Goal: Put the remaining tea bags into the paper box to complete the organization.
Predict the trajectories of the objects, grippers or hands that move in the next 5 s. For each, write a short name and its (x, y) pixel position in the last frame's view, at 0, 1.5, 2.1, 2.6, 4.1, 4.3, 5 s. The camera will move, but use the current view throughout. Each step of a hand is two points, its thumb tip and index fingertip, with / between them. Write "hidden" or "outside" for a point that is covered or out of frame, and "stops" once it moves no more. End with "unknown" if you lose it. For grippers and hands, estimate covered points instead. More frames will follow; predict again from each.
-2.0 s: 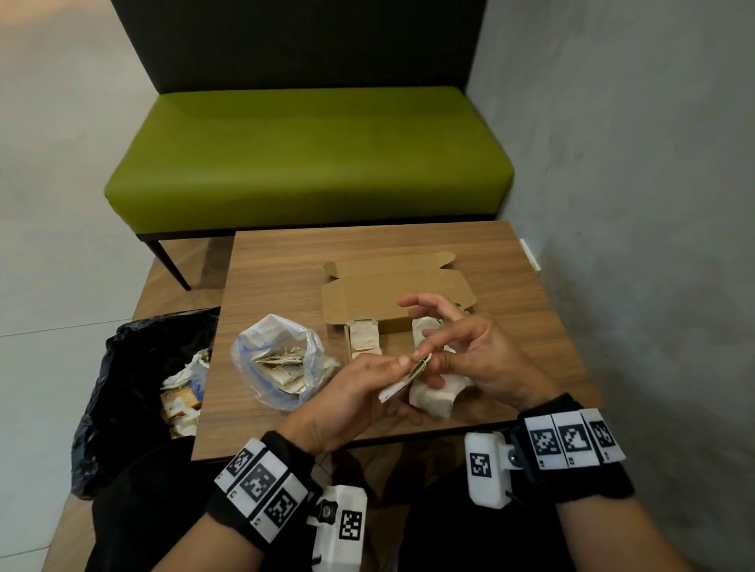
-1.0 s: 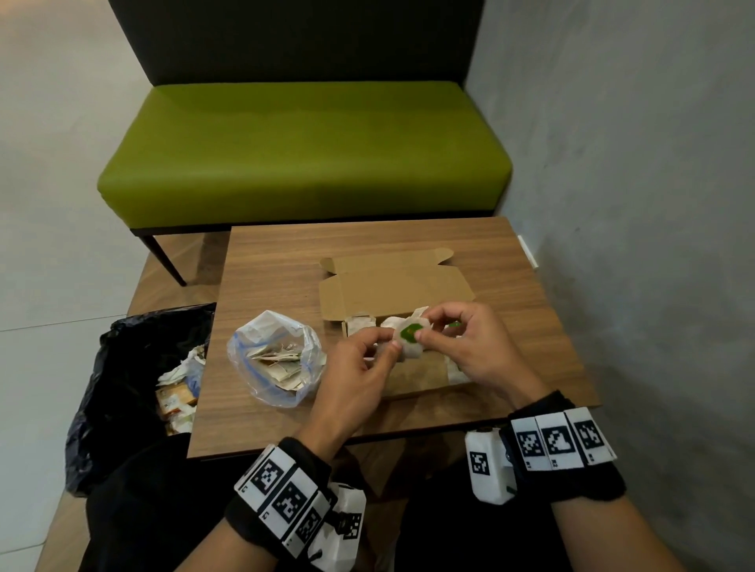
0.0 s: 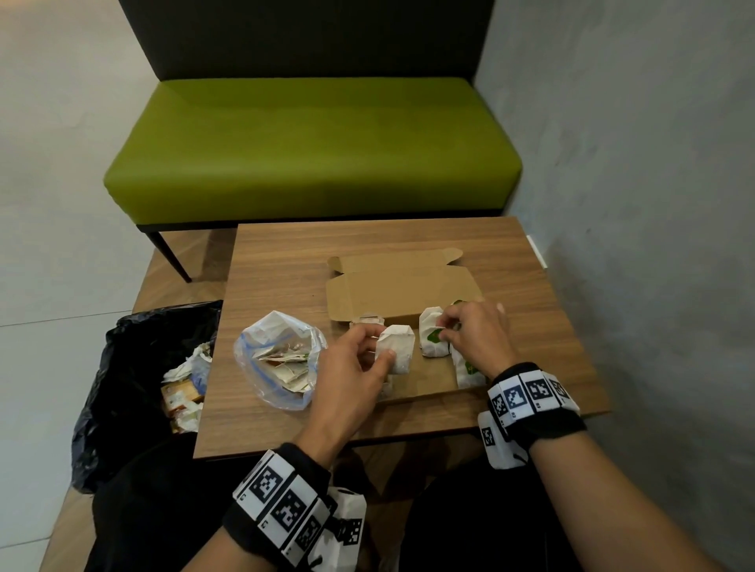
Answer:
white tea bag with green tag: (395, 348) (439, 350) stops
left hand: (391, 351)/(388, 327) (413, 407)/(423, 390) (415, 407)/(424, 391) (281, 348)/(280, 336) (283, 400)/(266, 341) (284, 406)/(267, 341) (275, 365)/(252, 331)
right hand: (437, 329)/(437, 321) (435, 332)/(431, 329) (446, 326)/(442, 315) (321, 346)/(316, 342) (280, 392)/(291, 375) (284, 393)/(286, 365) (332, 330)/(331, 324)

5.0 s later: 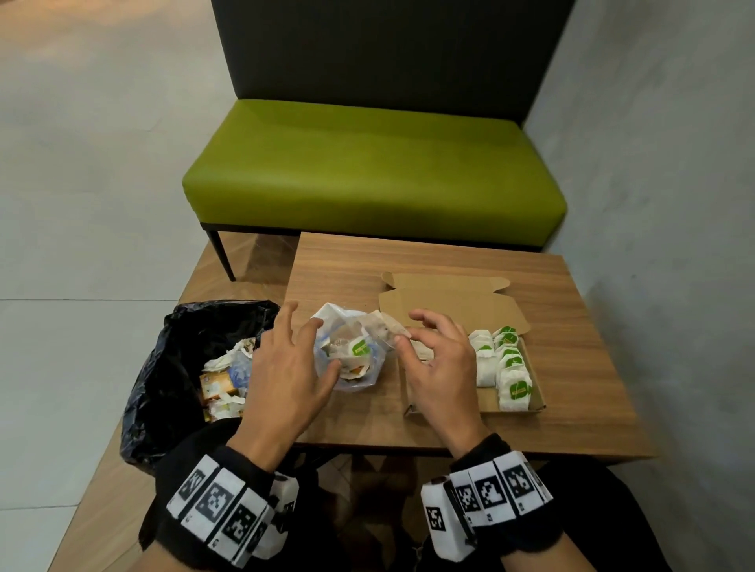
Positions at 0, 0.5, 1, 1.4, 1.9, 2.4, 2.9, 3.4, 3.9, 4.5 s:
tea bag with orange tag: (385, 329) (400, 375) (424, 380) (448, 417) (426, 382) (453, 345) (443, 343) (448, 343) (448, 343) hidden
tea bag with orange tag: (381, 327) (395, 371) (393, 379) (402, 378) (400, 397) (397, 402) (407, 402) (418, 391) (449, 381) (453, 350)
left hand: (340, 362)/(322, 328) (388, 357)/(406, 363) (401, 376)/(398, 356) (409, 380)/(419, 376) (423, 390)/(429, 386) (398, 399)/(405, 378) (410, 399)/(405, 391) (420, 384)/(417, 388) (438, 383)/(441, 382) (429, 404)/(440, 400)
right hand: (399, 336)/(397, 331) (419, 387)/(406, 364) (431, 378)/(441, 363) (448, 397)/(438, 394) (436, 376)/(438, 374) (455, 331)/(454, 329) (451, 326)/(448, 317) (450, 327)/(451, 323) (452, 376)/(454, 367) (454, 342)/(454, 338)

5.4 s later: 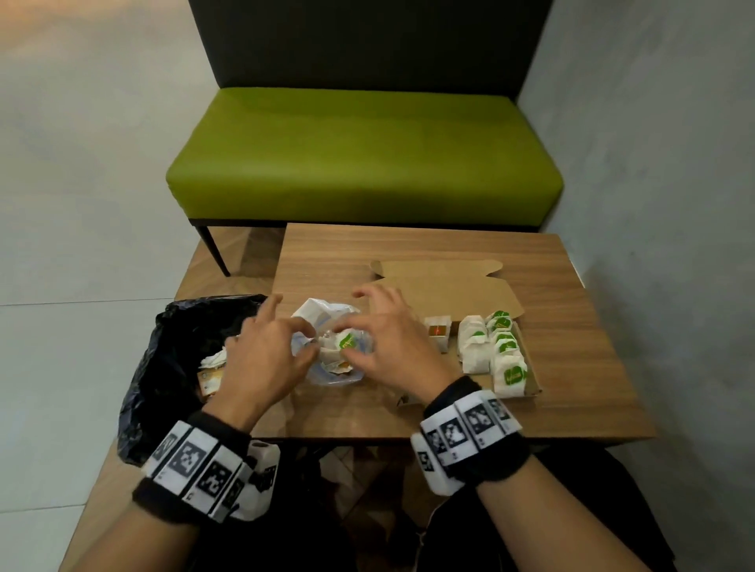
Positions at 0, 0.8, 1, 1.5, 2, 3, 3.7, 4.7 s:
tea bag with orange tag: hidden (367, 334) (367, 328) (378, 373) (386, 387) (415, 429) (410, 440) (420, 411)
left hand: (318, 349)/(315, 337) (362, 345)/(364, 321) (368, 347)/(366, 331) (380, 378)/(382, 373) (382, 374)/(384, 391) (406, 401)/(431, 421) (418, 420)/(429, 409) (411, 402)/(423, 387)
right hand: (340, 349)/(333, 330) (366, 338)/(365, 326) (380, 363)/(383, 339) (412, 408)/(407, 411) (408, 456)/(408, 458) (421, 443)/(423, 430) (423, 424)/(422, 395) (425, 413)/(430, 412)

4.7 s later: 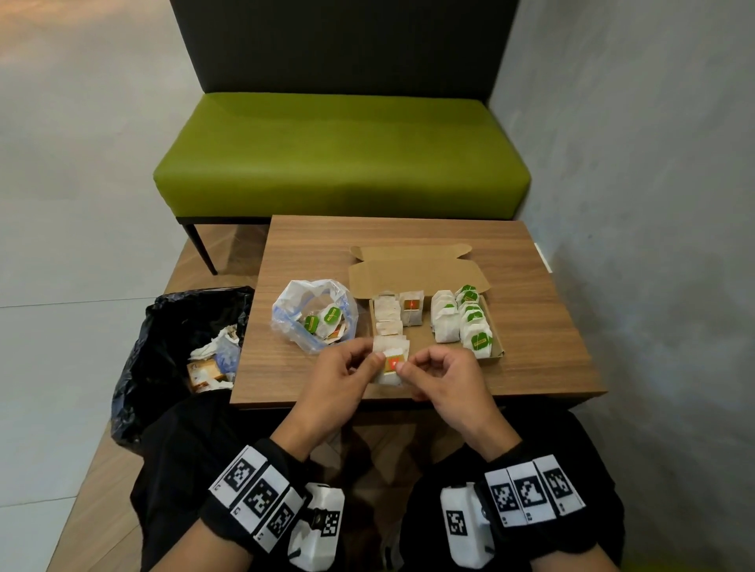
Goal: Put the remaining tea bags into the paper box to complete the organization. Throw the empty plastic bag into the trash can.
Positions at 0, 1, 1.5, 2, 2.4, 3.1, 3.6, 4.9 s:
tea bag with orange tag: (392, 361) (412, 317) stops
white tea bag with green tag: hidden hidden hidden hidden hidden (370, 326) (387, 340) (375, 347)
left hand: (384, 355)/(395, 343) (399, 366)/(402, 353) (386, 348)/(389, 343) (305, 319)/(302, 305) (306, 317)/(304, 305) (361, 325)/(369, 328) (383, 336)/(389, 337) (364, 330)/(370, 353)
right hand: (397, 365)/(401, 365) (414, 315)/(417, 321) (422, 305)/(428, 309) (343, 321)/(329, 310) (338, 322)/(337, 320) (383, 324)/(363, 311) (396, 341)/(387, 315) (390, 359)/(383, 356)

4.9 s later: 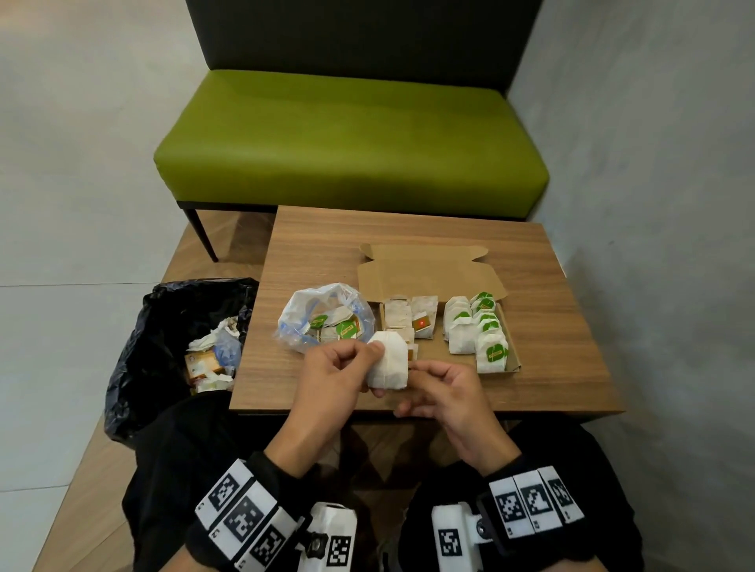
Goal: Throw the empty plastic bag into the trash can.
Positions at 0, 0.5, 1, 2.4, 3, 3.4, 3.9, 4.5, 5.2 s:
white tea bag with green tag: (388, 360) (401, 385) (394, 389) (395, 350) (376, 347) (407, 439) (386, 334) (411, 394) (409, 377)
left hand: (378, 343)/(383, 367) (396, 366)/(406, 374) (392, 369)/(397, 384) (382, 333)/(392, 341) (368, 332)/(374, 335) (404, 427)/(411, 425) (376, 337)/(380, 328) (404, 397)/(414, 388) (418, 397)/(401, 364)
right hand: (403, 373)/(395, 368) (412, 348)/(407, 359) (408, 354)/(407, 345) (398, 407)/(395, 378) (400, 436)/(393, 437) (471, 318)/(467, 293) (388, 427)/(396, 407) (419, 358)/(415, 347) (421, 367)/(424, 383)

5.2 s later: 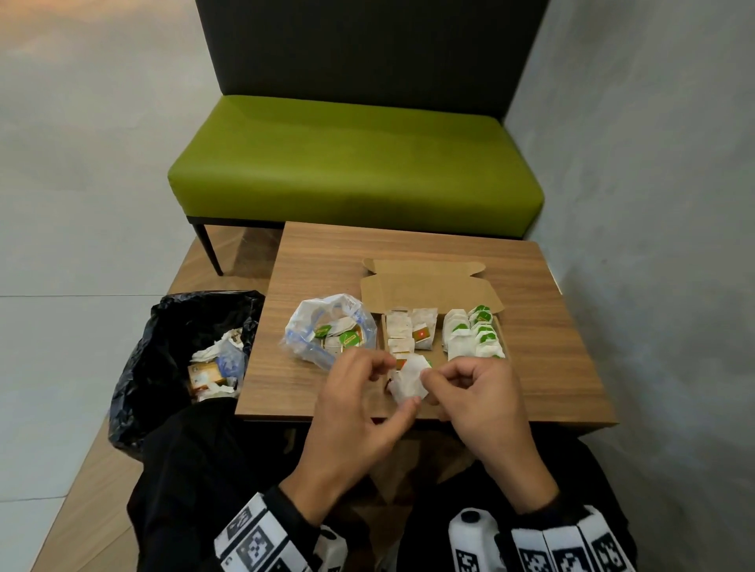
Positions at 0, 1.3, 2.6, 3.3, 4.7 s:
white tea bag with green tag: (409, 380) (463, 342) (458, 347) stops
left hand: (417, 400)/(402, 368) (424, 386)/(425, 362) (321, 339)/(316, 327) (323, 350)/(316, 325) (312, 300)/(309, 292)
right hand: (421, 371)/(424, 386) (471, 332)/(463, 324) (352, 344)/(349, 334) (357, 349)/(361, 350) (361, 316)/(369, 311)

